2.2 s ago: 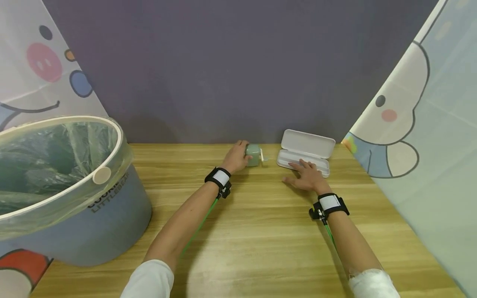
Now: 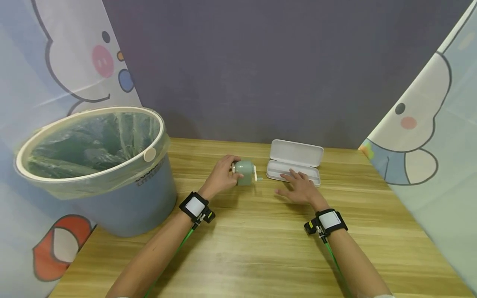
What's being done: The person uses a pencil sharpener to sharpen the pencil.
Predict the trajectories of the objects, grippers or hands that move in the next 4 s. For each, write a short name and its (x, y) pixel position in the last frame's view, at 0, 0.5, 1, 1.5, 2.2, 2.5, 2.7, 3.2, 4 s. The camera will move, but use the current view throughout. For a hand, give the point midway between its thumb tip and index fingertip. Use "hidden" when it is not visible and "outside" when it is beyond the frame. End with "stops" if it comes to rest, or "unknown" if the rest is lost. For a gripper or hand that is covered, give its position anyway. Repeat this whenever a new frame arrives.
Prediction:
green hand-crank pencil sharpener: (244, 172) (246, 179) (252, 186) (251, 191) (258, 197) (260, 198) stops
left hand: (242, 169) (243, 176) (251, 185) (251, 187) (231, 173) stops
right hand: (280, 184) (275, 177) (253, 185) (251, 189) (257, 197) (260, 198) (261, 197) (261, 197) (296, 169)

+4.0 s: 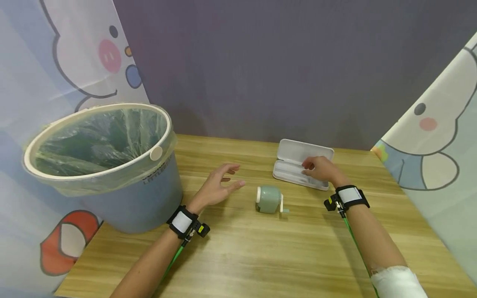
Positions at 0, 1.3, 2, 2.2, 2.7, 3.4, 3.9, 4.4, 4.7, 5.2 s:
blue pencil with a red end: hidden (294, 172) (293, 162) (293, 160) (268, 159) (248, 164) (234, 181) (237, 194) (240, 194) (243, 195)
left hand: (241, 175) (237, 174) (237, 172) (237, 170) (252, 160) (245, 166) (233, 183) (235, 197) (236, 197) (241, 197)
right hand: (305, 170) (304, 174) (305, 167) (303, 164) (281, 162) (263, 161) (277, 173) (267, 200) stops

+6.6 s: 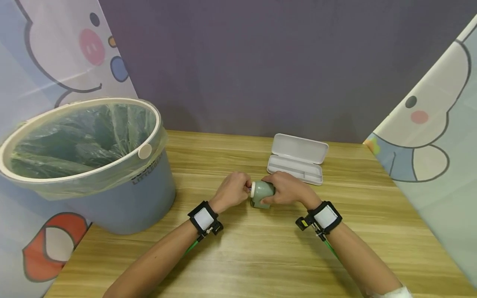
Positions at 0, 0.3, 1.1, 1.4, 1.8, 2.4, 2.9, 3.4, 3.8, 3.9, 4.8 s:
blue pencil with a red end: (247, 189) (248, 188) (246, 187) (246, 187) (245, 187) hidden hidden (231, 184) stops
left hand: (246, 194) (245, 193) (246, 191) (247, 192) (252, 185) (266, 200) (265, 200) (264, 201) (265, 203) stops
right hand: (262, 201) (261, 199) (258, 197) (259, 197) (272, 183) (280, 193) (278, 192) (277, 197) (275, 206) (277, 212) (279, 214)

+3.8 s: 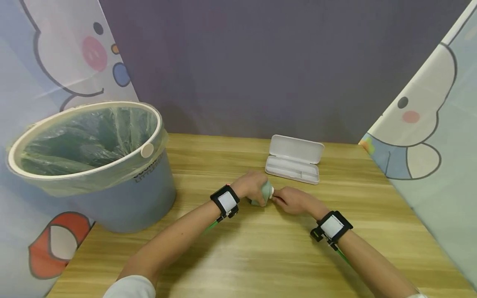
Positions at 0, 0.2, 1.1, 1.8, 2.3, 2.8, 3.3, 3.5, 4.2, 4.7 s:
right hand: (273, 205) (275, 210) (277, 212) (279, 206) (280, 203) (281, 196) (280, 192) stops

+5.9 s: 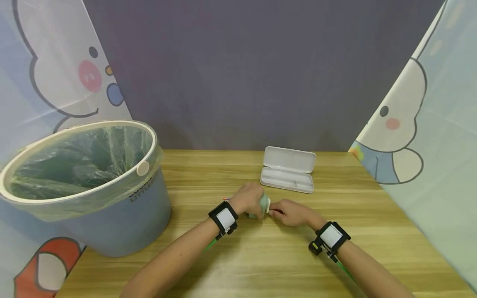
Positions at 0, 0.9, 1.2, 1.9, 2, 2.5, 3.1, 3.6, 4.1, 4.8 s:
right hand: (272, 219) (274, 224) (275, 222) (277, 217) (277, 216) (277, 215) (278, 211) (278, 204) (276, 198) (275, 198)

